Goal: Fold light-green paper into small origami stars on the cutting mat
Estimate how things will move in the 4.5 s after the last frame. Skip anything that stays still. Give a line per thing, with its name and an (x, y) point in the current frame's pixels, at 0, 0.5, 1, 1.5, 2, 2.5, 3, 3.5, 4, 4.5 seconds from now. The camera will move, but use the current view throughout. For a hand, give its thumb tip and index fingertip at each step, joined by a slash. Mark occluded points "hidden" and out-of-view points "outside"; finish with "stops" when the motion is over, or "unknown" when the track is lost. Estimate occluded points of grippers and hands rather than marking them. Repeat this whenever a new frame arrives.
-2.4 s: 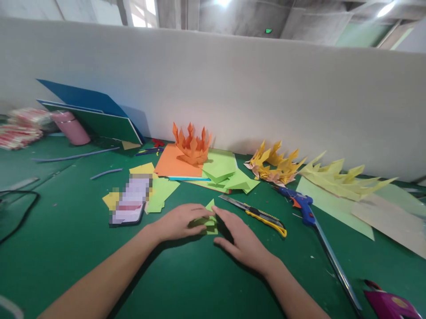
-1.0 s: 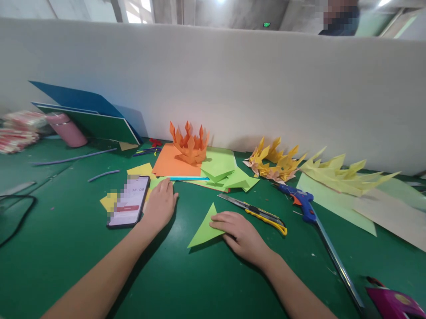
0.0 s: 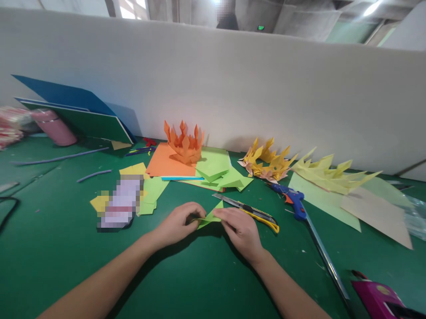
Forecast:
light-green origami paper: (210, 218) (205, 213) (201, 216) (207, 224) (207, 228) (213, 222) (210, 229) (212, 236) (211, 233) (211, 225)
left hand: (195, 221)/(204, 220) (199, 209)/(200, 204) (204, 211)/(204, 205) (211, 239)/(217, 211) (211, 226)/(203, 226) (213, 218)/(206, 219) (211, 217)/(203, 219) (214, 223)/(204, 224) (213, 220)/(204, 223) (209, 212)/(201, 217)
right hand: (222, 218)/(208, 213) (221, 222)/(211, 224) (217, 220)/(218, 223) (217, 217)/(222, 219) (219, 216)/(222, 199) (211, 221)/(207, 216) (209, 224)/(205, 218) (213, 217)/(216, 223) (211, 219)/(213, 220) (209, 220)/(210, 223)

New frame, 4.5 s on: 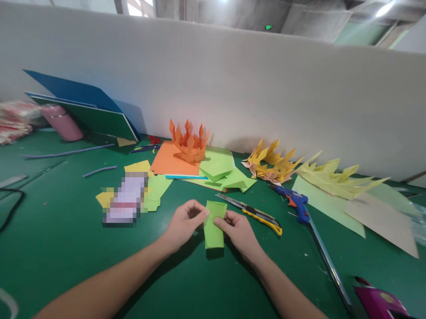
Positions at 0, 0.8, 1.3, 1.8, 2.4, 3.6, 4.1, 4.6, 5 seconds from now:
light-green origami paper: (214, 225) (218, 221) (218, 224) (207, 215) (202, 220) stops
left hand: (213, 212)/(204, 216) (216, 219)/(207, 219) (214, 224)/(207, 223) (204, 214)/(197, 214) (197, 217)/(201, 223) (196, 218)/(199, 225) (196, 217)/(199, 226) (196, 218)/(198, 227) (196, 218)/(202, 202)
right hand: (212, 220)/(213, 223) (214, 221)/(212, 220) (215, 225)/(213, 223) (213, 217)/(218, 206) (207, 223)/(203, 217) (207, 228)/(204, 226) (208, 247)/(205, 248) (215, 211)/(209, 206) (211, 217)/(211, 193)

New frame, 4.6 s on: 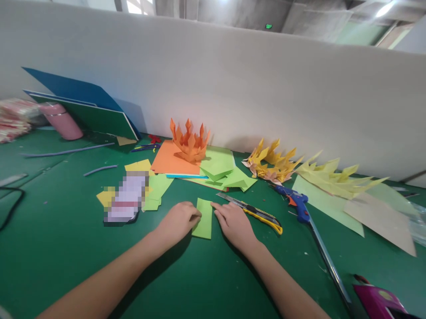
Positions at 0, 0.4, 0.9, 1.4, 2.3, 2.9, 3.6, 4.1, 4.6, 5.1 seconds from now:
left hand: (196, 217)/(199, 225) (197, 217)/(203, 201) (198, 206)/(200, 206) (198, 205)/(201, 202) (190, 223)/(192, 228) (194, 225)/(193, 230) (192, 221)/(191, 225) stops
right hand: (216, 210)/(209, 205) (212, 216)/(212, 192) (217, 214)/(214, 196) (216, 216)/(213, 204) (218, 227)/(211, 231) (210, 226)/(208, 232) (212, 224)/(204, 226) stops

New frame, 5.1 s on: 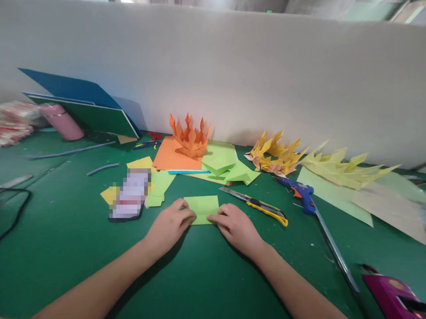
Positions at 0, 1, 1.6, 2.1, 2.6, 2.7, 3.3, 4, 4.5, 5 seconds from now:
left hand: (193, 215)/(194, 222) (191, 212)/(192, 219) (186, 224)/(203, 223) (187, 225)/(203, 224) (189, 224)/(203, 224) (191, 223)/(204, 225) (190, 225)/(207, 227) stops
right hand: (216, 219)/(207, 219) (216, 219)/(207, 220) (215, 224)/(207, 220) (212, 227)/(205, 226) (228, 218)/(216, 222) (228, 218)/(215, 222) (227, 218)/(216, 222) (228, 219)/(216, 221) (228, 220)/(216, 221) (224, 223)/(213, 226)

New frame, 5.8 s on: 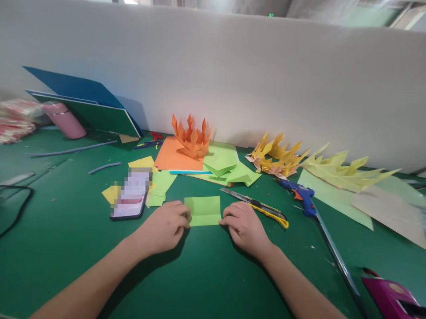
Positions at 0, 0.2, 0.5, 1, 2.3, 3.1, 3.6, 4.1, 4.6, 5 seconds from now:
left hand: (181, 222)/(186, 234) (194, 220)/(199, 220) (196, 219)/(200, 221) (193, 216)/(194, 221) (192, 218)/(197, 220) (191, 223)/(202, 220) (188, 224)/(205, 218) (191, 222)/(204, 217) (193, 223)/(204, 218) (190, 219)/(195, 211)
right hand: (227, 218)/(219, 226) (218, 211)/(211, 198) (210, 211)/(203, 194) (208, 214)/(200, 207) (211, 216)/(204, 215) (212, 218)/(204, 216) (212, 216)/(204, 214) (216, 213)/(211, 213) (208, 218)/(201, 208) (218, 212)/(213, 209)

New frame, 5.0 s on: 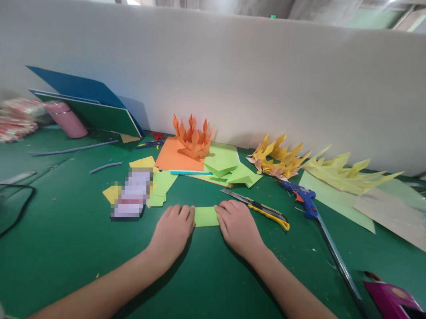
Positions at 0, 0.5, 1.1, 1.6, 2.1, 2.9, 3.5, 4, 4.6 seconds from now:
light-green origami paper: (205, 216) (202, 216) (199, 217) (199, 228) (200, 231) (205, 226) (203, 221) (203, 221) (200, 220)
left hand: (190, 219)/(195, 212) (191, 220)/(190, 216) (192, 206)/(187, 196) (200, 210)/(201, 207) (204, 220)/(209, 216) (205, 224)/(208, 208) (201, 215)/(202, 209) (202, 216)/(200, 208) (199, 215)/(194, 208)
right hand: (218, 213)/(213, 210) (212, 216)/(208, 204) (213, 218)/(214, 213) (204, 235)/(186, 229) (198, 240)/(186, 243) (199, 226)/(203, 240) (206, 220)/(209, 218) (206, 221)/(211, 218) (208, 219)/(213, 216)

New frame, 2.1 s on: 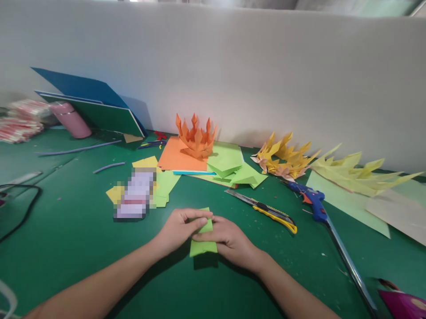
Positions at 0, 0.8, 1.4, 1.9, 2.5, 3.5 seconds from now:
light-green origami paper: (204, 233) (209, 227) (207, 222) (207, 223) (204, 221) (206, 220)
left hand: (208, 221)/(213, 218) (209, 226)/(212, 209) (205, 217)/(206, 210) (206, 218)/(204, 209) (203, 217)/(198, 209) (200, 216)/(201, 220)
right hand: (202, 243)/(190, 245) (203, 228)/(207, 242) (210, 222)/(213, 220) (210, 223)/(215, 219) (212, 221)/(217, 218) (212, 218)/(217, 223)

